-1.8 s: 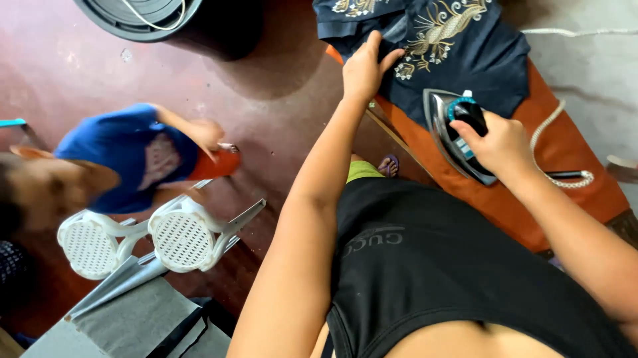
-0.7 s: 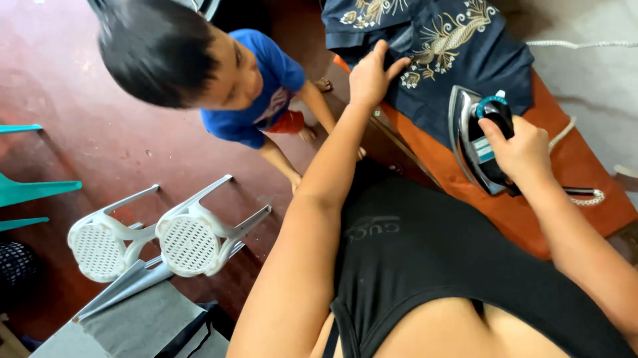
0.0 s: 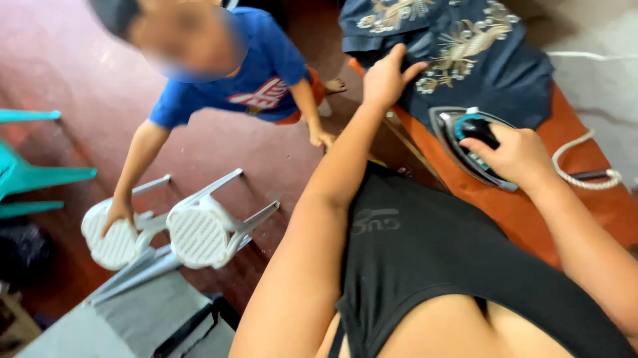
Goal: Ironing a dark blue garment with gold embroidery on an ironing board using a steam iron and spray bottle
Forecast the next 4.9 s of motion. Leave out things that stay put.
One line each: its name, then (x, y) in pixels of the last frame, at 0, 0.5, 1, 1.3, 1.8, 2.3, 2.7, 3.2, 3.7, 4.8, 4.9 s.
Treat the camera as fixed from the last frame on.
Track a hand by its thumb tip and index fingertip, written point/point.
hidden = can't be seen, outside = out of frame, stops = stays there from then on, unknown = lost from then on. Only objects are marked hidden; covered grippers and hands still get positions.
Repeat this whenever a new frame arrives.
steam iron: (473, 145) (484, 143) (519, 145) (512, 121) (521, 132) (481, 141) (461, 139) (466, 139) (457, 126) (502, 114) (510, 120)
dark blue embroidered garment: (454, 55) (448, 40) (458, 45) (453, 44) (451, 46) (456, 47) (454, 48) (455, 51) (456, 52) (424, 26) (431, 24)
left hand: (428, 66)/(404, 62) (428, 65)/(406, 59) (433, 63)/(407, 62) (431, 65)/(405, 64) (431, 67)/(404, 64) (417, 72)/(400, 66) (387, 82)/(371, 88) (398, 85)/(394, 88) (397, 80)/(394, 82) (506, 31)/(532, 9) (516, 38)/(550, 23)
right hand: (470, 139)/(496, 148) (482, 140)/(503, 149) (523, 120)/(538, 143) (520, 97)/(535, 118) (521, 122)/(552, 140) (466, 137)/(498, 145) (448, 148)/(480, 148) (445, 137)/(478, 141) (441, 123)/(472, 128) (513, 92)/(525, 123) (522, 99)/(529, 126)

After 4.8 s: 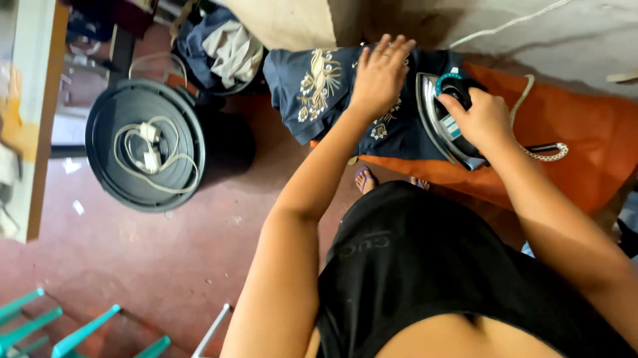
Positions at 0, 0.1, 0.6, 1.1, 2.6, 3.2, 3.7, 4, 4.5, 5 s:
steam iron: (449, 117) (458, 119) (468, 132) (474, 112) (493, 113) (486, 127) (443, 142) (457, 145) (413, 147) (432, 151)
dark blue embroidered garment: (344, 99) (348, 93) (358, 98) (355, 98) (367, 99) (369, 103) (372, 96) (376, 94) (377, 93) (384, 95)
left hand: (404, 67)/(411, 44) (416, 64)/(431, 40) (443, 56)/(442, 44) (441, 54)/(434, 53) (428, 171)/(439, 157) (440, 174)/(435, 162) (361, 152)/(341, 160) (348, 143)/(340, 150) (353, 137)/(343, 140) (353, 134)/(346, 137)
right hand: (443, 100)/(472, 112) (453, 101)/(476, 113) (472, 113)/(485, 130) (481, 85)/(490, 107) (500, 78)/(513, 97) (482, 106)/(501, 117) (427, 150)/(458, 142) (445, 143)/(478, 141) (399, 151)/(426, 142) (421, 157)/(451, 148)

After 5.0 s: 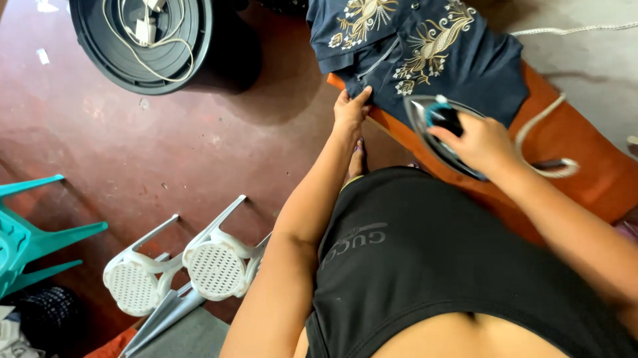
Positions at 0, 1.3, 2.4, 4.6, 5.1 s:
steam iron: (444, 131) (511, 131) (504, 121) hidden hidden
dark blue embroidered garment: (419, 58) (408, 61) (397, 62) stops
left hand: (370, 87)/(361, 88) (365, 87)/(355, 87) (366, 87)/(353, 83) (368, 110)/(351, 108) (365, 111)/(349, 108)
right hand: (431, 133)/(463, 135) (533, 98)/(542, 119) (537, 79)/(529, 106) unknown

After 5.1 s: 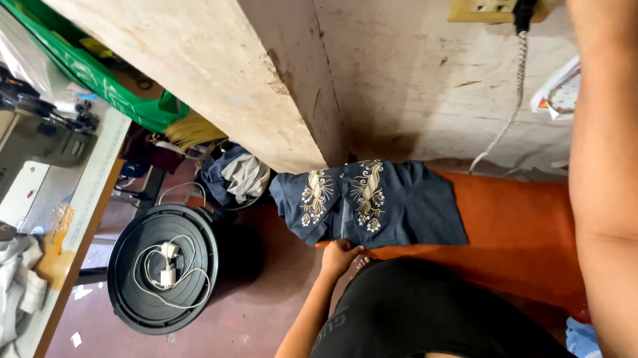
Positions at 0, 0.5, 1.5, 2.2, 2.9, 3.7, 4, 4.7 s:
dark blue embroidered garment: (367, 204) (376, 204) (302, 175) (224, 259) (285, 273) (321, 269) (282, 283) (315, 286)
orange ironing board cloth: (498, 229) (498, 229) (498, 229) (498, 229) (448, 217) (461, 220) (445, 227) (461, 213)
left hand: (363, 250)/(350, 253) (371, 253)/(359, 258) (298, 233)/(292, 228) (146, 334)/(162, 283) (267, 243)/(275, 249) (301, 230)/(293, 231) (304, 261)/(294, 256) (270, 290)/(271, 294)

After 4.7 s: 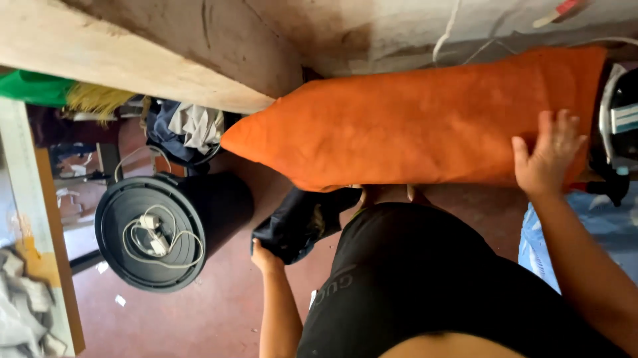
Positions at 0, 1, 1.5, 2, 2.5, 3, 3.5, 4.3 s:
dark blue embroidered garment: (299, 221) (277, 230) (267, 215) (259, 211) (287, 212) (312, 174) (289, 206) (347, 135)
orange ironing board cloth: (424, 124) (477, 113) stops
left hand: (255, 237)/(259, 239) (208, 301)/(240, 262) (179, 263)/(213, 248) (167, 250)/(225, 217) (132, 247)/(135, 188) (216, 162)/(280, 148) (196, 215)/(231, 179) (310, 111)/(315, 108)
right hand: (516, 140)/(545, 113) (337, 182)/(307, 157) unknown

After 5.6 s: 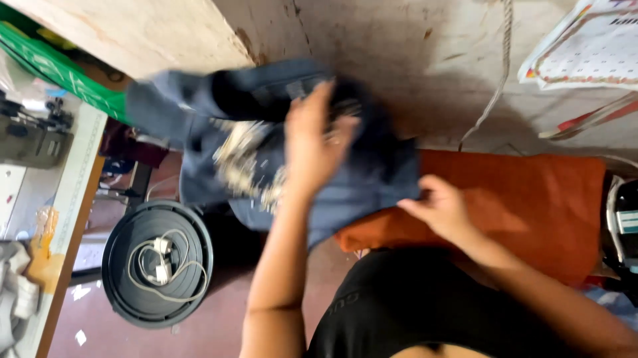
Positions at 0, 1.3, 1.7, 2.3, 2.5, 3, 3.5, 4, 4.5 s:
dark blue embroidered garment: (274, 149) (367, 181) (358, 178) (354, 178) (355, 177) stops
left hand: (357, 120)/(333, 86) (396, 202)/(392, 204) (374, 195)/(371, 196) (373, 199)/(365, 196) (376, 183)/(359, 189) (368, 190)/(355, 191) (370, 194)/(360, 193) (375, 190)/(360, 195) (369, 199)/(359, 204)
right hand: (405, 205)/(414, 189) (430, 176)/(446, 180) (423, 164)/(432, 172) (422, 167)/(422, 170) (424, 167)/(424, 167) (415, 171)/(438, 166) (427, 172)/(437, 169) (418, 160)/(437, 160) (405, 189)/(412, 183)

